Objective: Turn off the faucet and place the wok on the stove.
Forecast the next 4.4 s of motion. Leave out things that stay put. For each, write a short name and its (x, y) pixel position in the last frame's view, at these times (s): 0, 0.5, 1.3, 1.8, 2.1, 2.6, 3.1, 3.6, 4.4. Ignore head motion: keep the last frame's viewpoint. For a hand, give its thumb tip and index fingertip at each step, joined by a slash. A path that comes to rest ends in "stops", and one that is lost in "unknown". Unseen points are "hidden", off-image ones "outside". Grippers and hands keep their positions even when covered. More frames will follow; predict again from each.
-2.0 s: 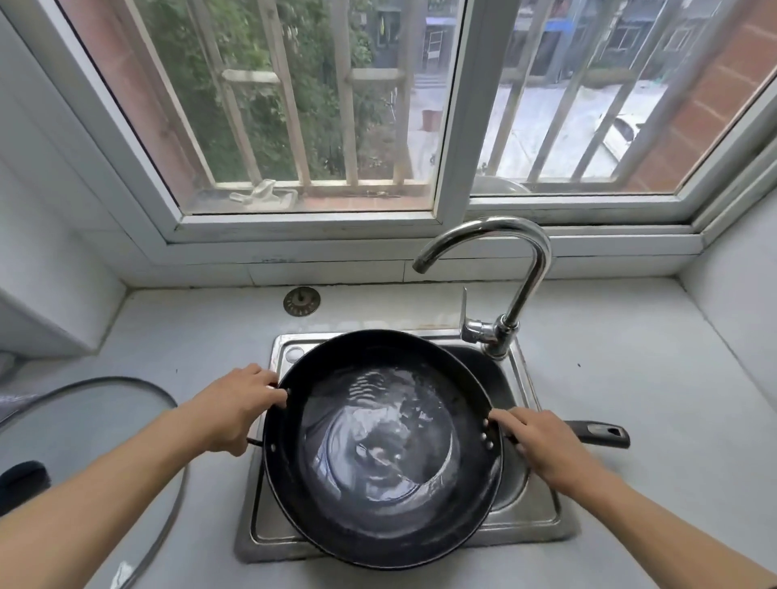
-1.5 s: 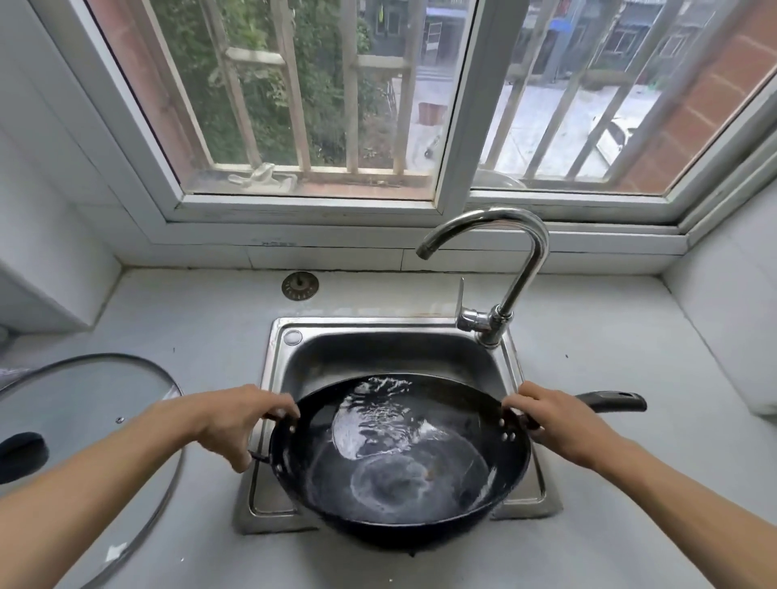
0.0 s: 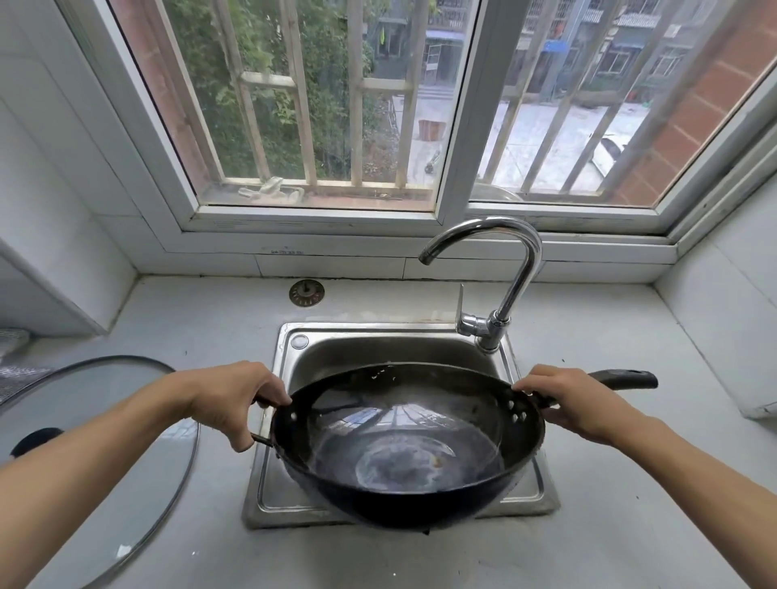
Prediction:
black wok with long handle: (407, 444) (407, 452) (402, 438) (421, 464) (483, 505) outside outside hidden hidden
left hand: (242, 446)/(289, 416) (244, 459)/(291, 415) (255, 446)/(299, 366) (265, 461)/(314, 391) (313, 486)/(366, 408) (524, 532)/(596, 471) (736, 583)/outside unknown
right hand: (542, 413)/(513, 397) (542, 417)/(515, 399) (554, 413)/(532, 394) (605, 457)/(573, 433) (687, 522)/(659, 494) outside unknown

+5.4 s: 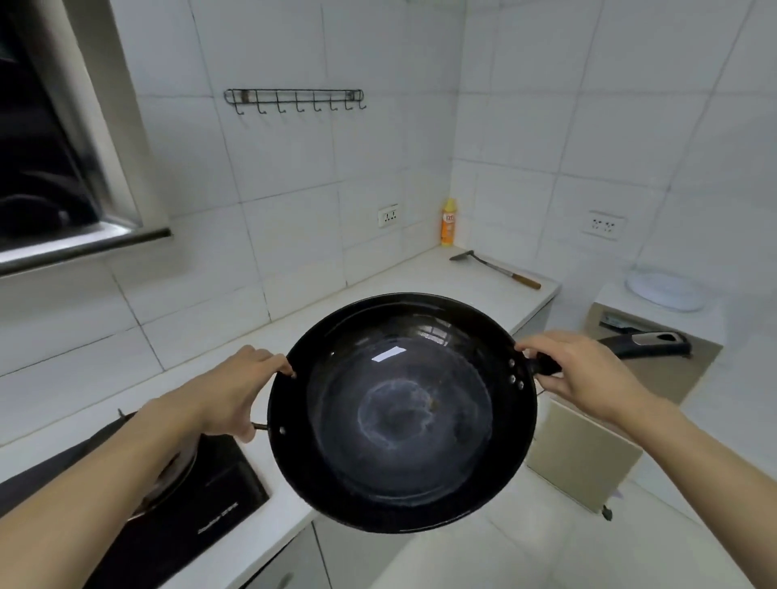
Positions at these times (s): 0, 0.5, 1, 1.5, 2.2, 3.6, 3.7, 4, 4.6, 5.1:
black wok with long handle: (402, 413) (347, 346) (328, 324) (314, 333) (296, 354) (286, 368) (286, 364) (286, 356) (292, 343) (283, 352)
left hand: (249, 432)/(294, 373) (227, 384)/(257, 335) (233, 369)/(243, 329) (235, 389)/(232, 352) (222, 411)/(219, 375) (206, 413)/(212, 380) (218, 395)/(219, 371) (291, 358)/(276, 360) (306, 382)/(300, 397) (290, 404)/(279, 405)
right hand: (539, 384)/(516, 355) (440, 303)/(422, 290) (395, 282)/(381, 275) (360, 289)/(348, 284) (342, 314)/(325, 306) (348, 332)/(336, 322) (351, 335)/(344, 325) (359, 347)/(357, 338) (356, 376)/(358, 368) (344, 392)/(347, 384)

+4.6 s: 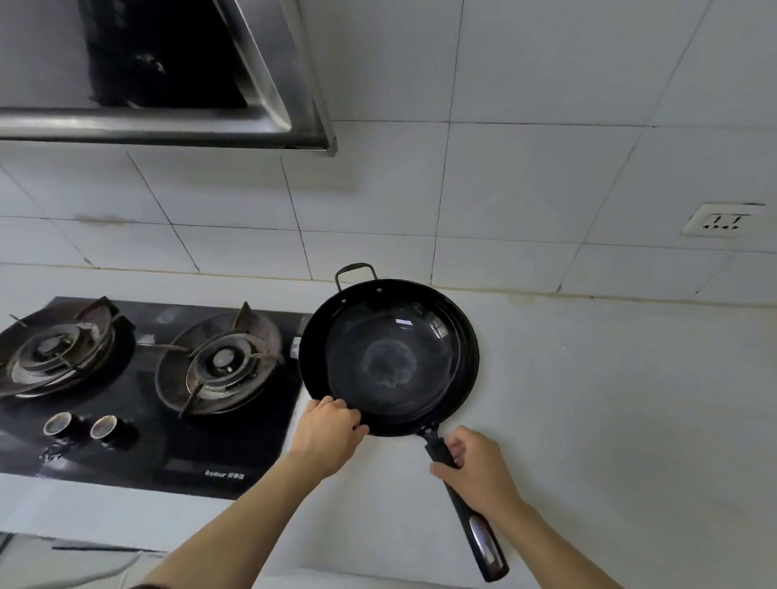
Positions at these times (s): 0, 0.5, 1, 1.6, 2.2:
black wok with long handle: (390, 357) (373, 361) (366, 361) (370, 361) (354, 374)
left hand: (367, 421)/(355, 429) (339, 429)/(334, 415) (312, 410)/(314, 396) (320, 417)/(314, 400) (305, 435)/(299, 414)
right hand: (431, 469)/(443, 458) (397, 477)/(408, 472) (340, 475)/(362, 473) (402, 437)/(429, 411) (382, 451)/(411, 433)

